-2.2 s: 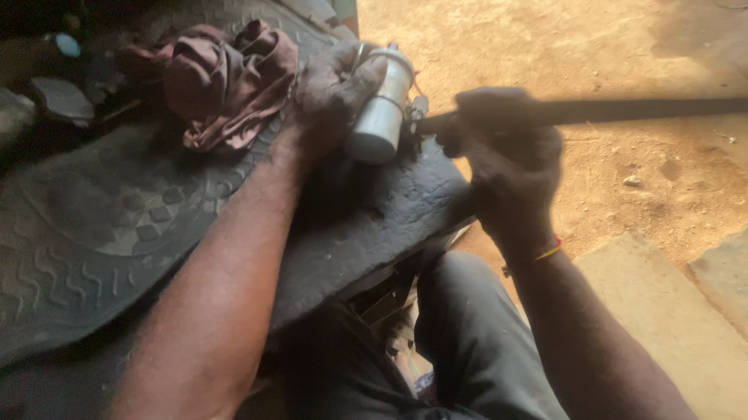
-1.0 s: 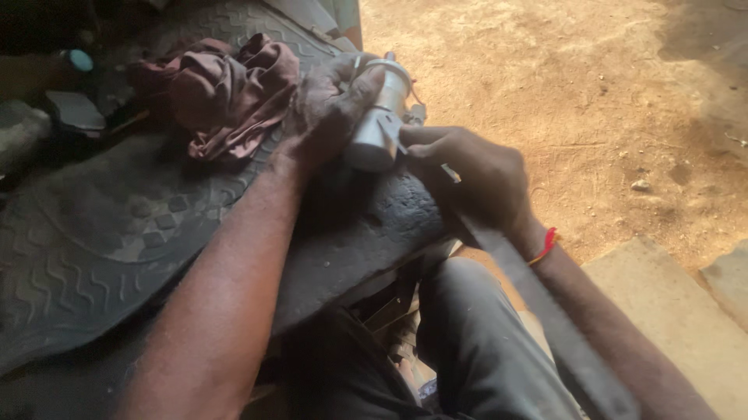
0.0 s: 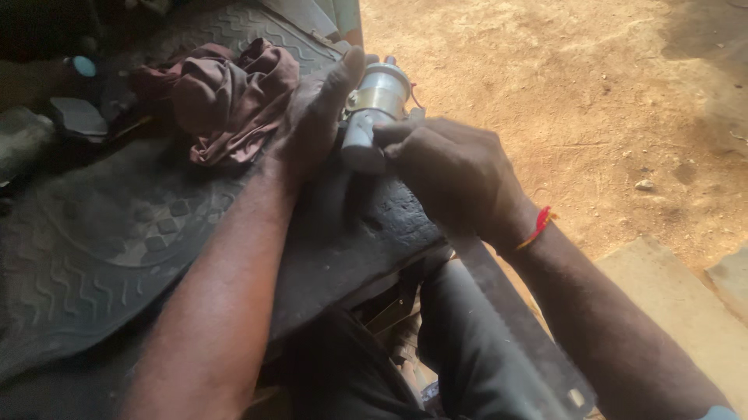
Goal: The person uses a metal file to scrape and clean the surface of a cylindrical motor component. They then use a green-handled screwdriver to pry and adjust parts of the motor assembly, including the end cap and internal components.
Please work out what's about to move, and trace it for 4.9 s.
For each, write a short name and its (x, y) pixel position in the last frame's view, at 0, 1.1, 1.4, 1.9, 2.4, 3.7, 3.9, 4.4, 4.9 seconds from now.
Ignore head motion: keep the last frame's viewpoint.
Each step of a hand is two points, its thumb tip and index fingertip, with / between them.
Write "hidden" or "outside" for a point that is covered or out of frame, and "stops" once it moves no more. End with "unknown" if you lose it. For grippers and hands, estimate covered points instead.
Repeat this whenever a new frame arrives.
long flat metal file blade: (473, 259) (499, 250) (544, 230) (523, 269) (528, 262) (564, 258) (574, 233) (571, 237) (556, 250)
left hand: (344, 60)/(371, 62) (342, 71)/(378, 74) (349, 58)/(372, 55) (383, 89)/(384, 64) (370, 72)/(382, 70) (372, 70)/(382, 60) (370, 69)/(387, 64) (370, 70)/(380, 61) (370, 71)/(380, 61)
right hand: (394, 156)/(398, 154) (403, 155)/(397, 136) (435, 126)/(428, 105) (447, 174)/(444, 161) (432, 161)/(431, 149) (449, 161)/(446, 144) (446, 149)/(440, 136) (450, 147)/(442, 131) (453, 148)/(451, 135)

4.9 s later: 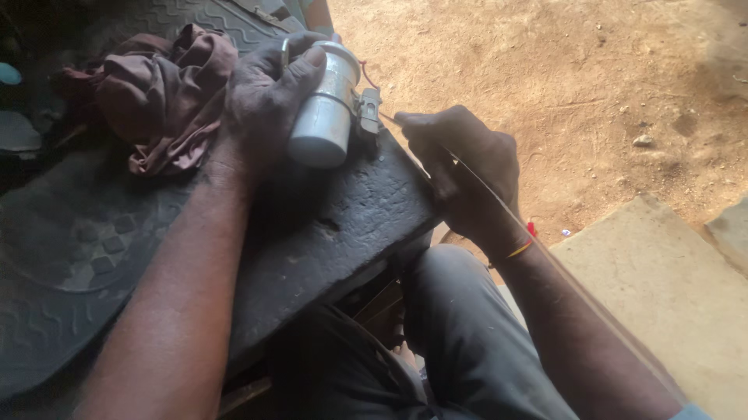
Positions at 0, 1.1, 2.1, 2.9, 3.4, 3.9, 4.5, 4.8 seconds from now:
long flat metal file blade: (528, 237) (501, 252) (549, 176) (542, 160) (551, 163) (550, 170) (565, 160) (566, 174)
left hand: (314, 54)/(327, 42) (313, 56)/(327, 48) (313, 58)/(324, 45) (311, 55)/(327, 46) (313, 57)/(329, 53) (316, 54)/(333, 53) (324, 53)/(328, 45) (325, 55)/(336, 55)
right hand: (412, 134)/(408, 120) (402, 148)/(398, 136) (406, 119)/(399, 110) (414, 125)/(408, 107) (415, 125)/(407, 116) (401, 121)/(398, 111) (392, 126)/(395, 118) (400, 126)/(398, 119)

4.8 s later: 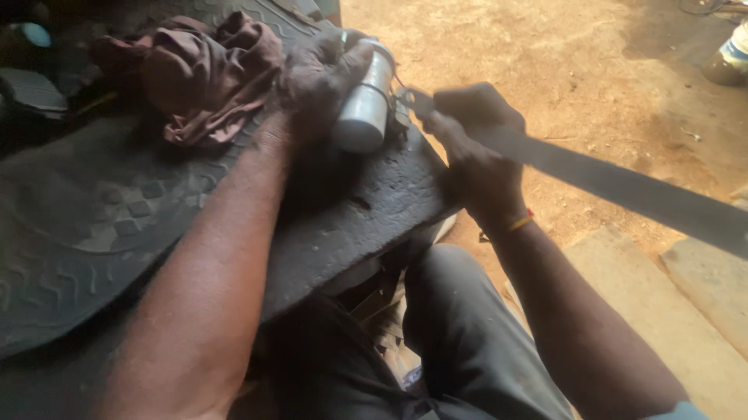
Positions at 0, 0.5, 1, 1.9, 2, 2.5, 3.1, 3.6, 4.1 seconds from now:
silver cylindrical motor component: (368, 96) (364, 96) (345, 95) (350, 100) stops
long flat metal file blade: (580, 171) (564, 215) (550, 211) (537, 205) (527, 222) (502, 234) (521, 218) (510, 232) (527, 219)
left hand: (367, 47)/(372, 50) (364, 44)/(367, 33) (340, 39)/(352, 41) (344, 50)/(359, 47) (347, 52)/(359, 49) (346, 45)/(360, 51) stops
right hand: (432, 118)/(432, 112) (450, 124)/(448, 101) (442, 125)/(446, 98) (420, 131)/(407, 103) (425, 124)/(411, 106) (411, 128)/(399, 98) (420, 128)/(406, 97) (420, 123)/(408, 100) (426, 123)/(410, 100)

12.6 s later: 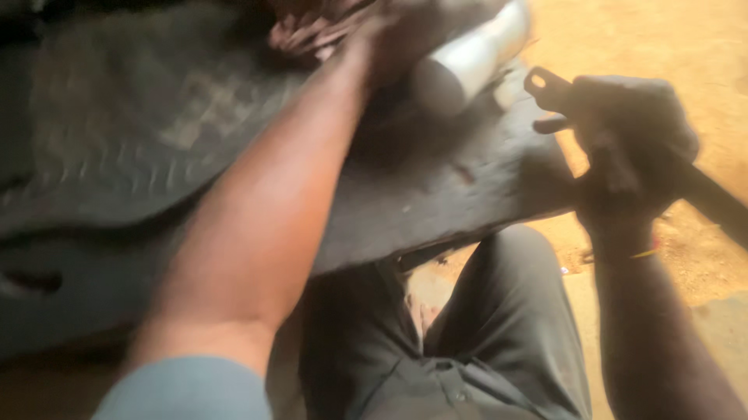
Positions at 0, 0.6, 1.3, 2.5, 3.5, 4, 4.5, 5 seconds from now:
silver cylindrical motor component: (471, 58) (474, 61) (473, 64) (470, 69) (478, 66) (475, 68) (473, 67) (479, 73)
long flat metal file blade: hidden (702, 216) (683, 216) (691, 234) (712, 200) (646, 229) (684, 237) (744, 214)
left hand: (486, 1)/(497, 0) (503, 6)/(514, 4) (499, 20)/(509, 19) (503, 13)/(512, 9) outside/(507, 21) outside/(507, 24) outside/(506, 26) outside/(509, 27)

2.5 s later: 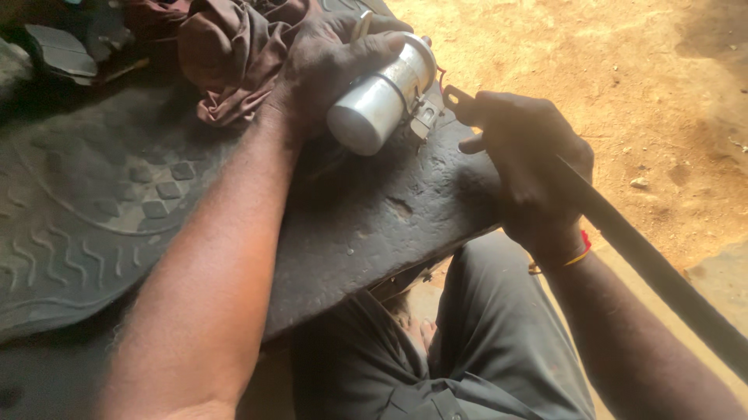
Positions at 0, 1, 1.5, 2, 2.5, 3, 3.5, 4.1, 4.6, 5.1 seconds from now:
silver cylindrical motor component: (383, 96) (386, 95) (386, 96) (384, 95) (390, 100) (364, 76) (352, 73) (346, 113) (357, 116) (368, 103)
long flat metal file blade: (602, 216) (610, 182) (562, 220) (591, 223) (636, 191) (633, 228) (621, 221) (597, 198) (602, 208) (595, 219)
left hand: (395, 42)/(408, 35) (396, 25)/(405, 47) (389, 9)/(407, 48) (393, 9)/(407, 50) (400, 21)/(409, 51) (327, 7)/(358, 49) (321, 26)/(343, 47) outside/(363, 25) (372, 101)/(381, 39) (380, 21)/(395, 17)
right hand: (485, 127)/(476, 106) (468, 103)/(472, 78) (443, 126)/(439, 101) (447, 135)/(432, 120) (512, 107)/(497, 85) (514, 118)/(509, 89) (480, 115)/(471, 89) (452, 114)/(441, 94) (460, 122)/(450, 99) (456, 121)/(457, 91)

